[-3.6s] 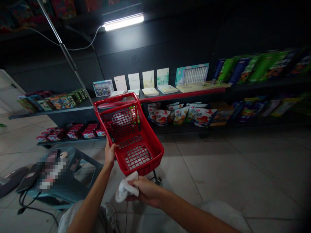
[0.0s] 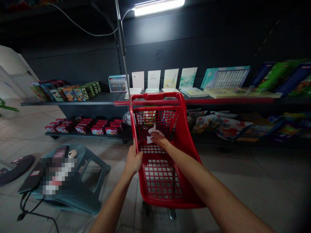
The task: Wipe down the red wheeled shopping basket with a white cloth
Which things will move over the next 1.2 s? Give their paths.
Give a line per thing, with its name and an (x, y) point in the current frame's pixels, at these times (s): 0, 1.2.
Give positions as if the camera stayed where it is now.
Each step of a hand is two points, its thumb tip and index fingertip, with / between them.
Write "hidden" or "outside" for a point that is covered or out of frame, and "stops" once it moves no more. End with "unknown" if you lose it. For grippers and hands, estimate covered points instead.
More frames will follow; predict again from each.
white cloth: (152, 135) (159, 133)
right hand: (154, 136)/(150, 135) (163, 129)/(165, 127)

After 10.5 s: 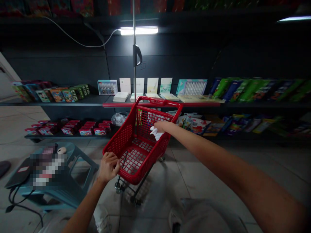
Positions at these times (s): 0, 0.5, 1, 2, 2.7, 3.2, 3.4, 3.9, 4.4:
red wheeled shopping basket: (141, 141) (148, 137) (151, 135) (153, 134) (153, 133) (149, 134) (147, 131) (149, 133) (150, 132)
white cloth: (156, 132) (146, 140) (135, 148) (167, 138) (130, 154) (170, 145) (167, 149) (122, 154) (131, 154)
left hand: (119, 161)/(117, 168) (125, 160)/(128, 156) (133, 159)/(128, 160) (124, 153)/(129, 154) (119, 149)/(120, 153) (111, 143)/(114, 144) (109, 142)/(112, 141) (111, 143)/(114, 141) (116, 144)/(118, 143)

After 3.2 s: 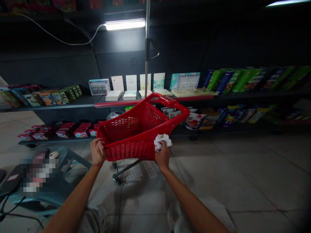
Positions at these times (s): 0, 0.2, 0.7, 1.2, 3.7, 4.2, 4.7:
red wheeled shopping basket: (141, 131) (139, 129) (141, 131) (142, 129) (146, 128) stops
white cloth: (162, 141) (159, 146) (115, 154) (124, 154) hidden (144, 157) (161, 136)
left hand: (101, 144)/(105, 145) (99, 143)/(103, 142) (102, 144)/(106, 141) (106, 144)/(110, 144) (119, 141)/(114, 142) stops
right hand: (158, 146)/(159, 141) (152, 146)/(156, 143) (109, 158)/(110, 153) (130, 156)/(125, 154) unknown

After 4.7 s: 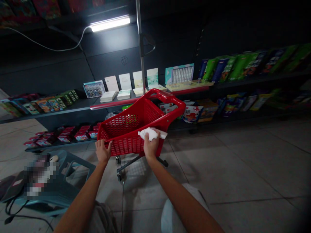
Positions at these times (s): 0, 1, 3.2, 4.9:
red wheeled shopping basket: (138, 126) (136, 128) (122, 130) hidden
white cloth: (151, 134) (168, 110) (154, 101) (145, 70)
left hand: (111, 142)/(108, 142) (107, 143)/(105, 143) (127, 143)/(112, 130) unknown
right hand: (148, 133)/(150, 129) (165, 119)/(162, 111) (155, 104)/(153, 102) (144, 61)/(141, 61)

